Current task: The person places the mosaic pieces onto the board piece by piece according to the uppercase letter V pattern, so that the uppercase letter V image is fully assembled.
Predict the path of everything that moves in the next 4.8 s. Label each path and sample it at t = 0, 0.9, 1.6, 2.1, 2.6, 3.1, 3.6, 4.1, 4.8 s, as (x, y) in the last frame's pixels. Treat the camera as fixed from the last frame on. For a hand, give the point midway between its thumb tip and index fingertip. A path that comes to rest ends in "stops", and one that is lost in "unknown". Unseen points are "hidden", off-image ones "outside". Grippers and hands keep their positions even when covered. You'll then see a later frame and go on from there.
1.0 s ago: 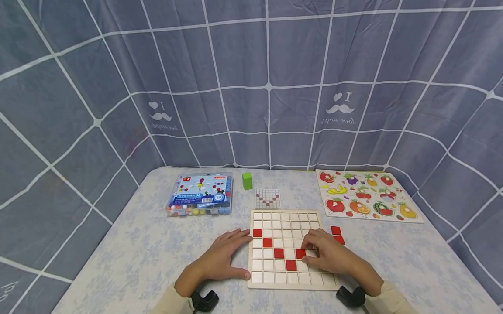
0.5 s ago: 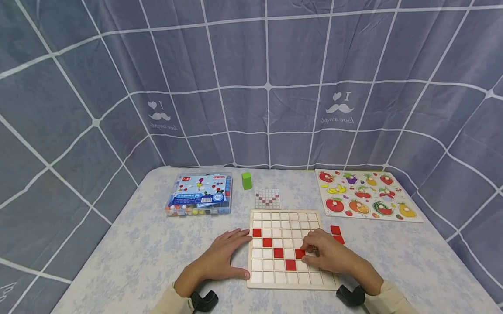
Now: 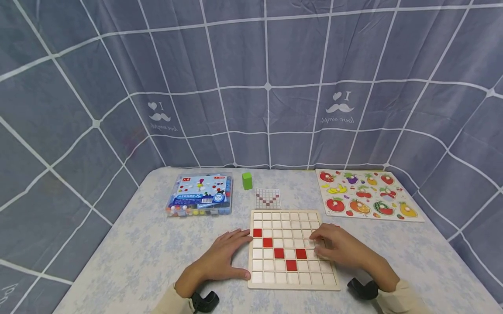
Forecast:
red square mosaic tile: (340, 240) (340, 240) (338, 241) (335, 240) (319, 242) (310, 243) stops
right hand: (310, 247) (340, 247) (338, 245) (335, 244) (319, 245) (310, 245) stops

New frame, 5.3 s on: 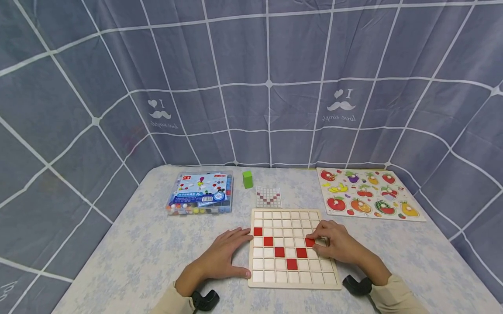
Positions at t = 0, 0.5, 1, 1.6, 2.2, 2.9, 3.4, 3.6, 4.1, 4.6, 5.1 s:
red square mosaic tile: (336, 229) (336, 229) (335, 229) (335, 228) (335, 228) (334, 228) (335, 228) (335, 228) (334, 229) (327, 230) (322, 232)
right hand: (307, 245) (318, 232) (336, 231) (335, 232) (334, 231) (335, 232) (335, 232) (335, 232) (334, 231) (327, 232) (322, 234)

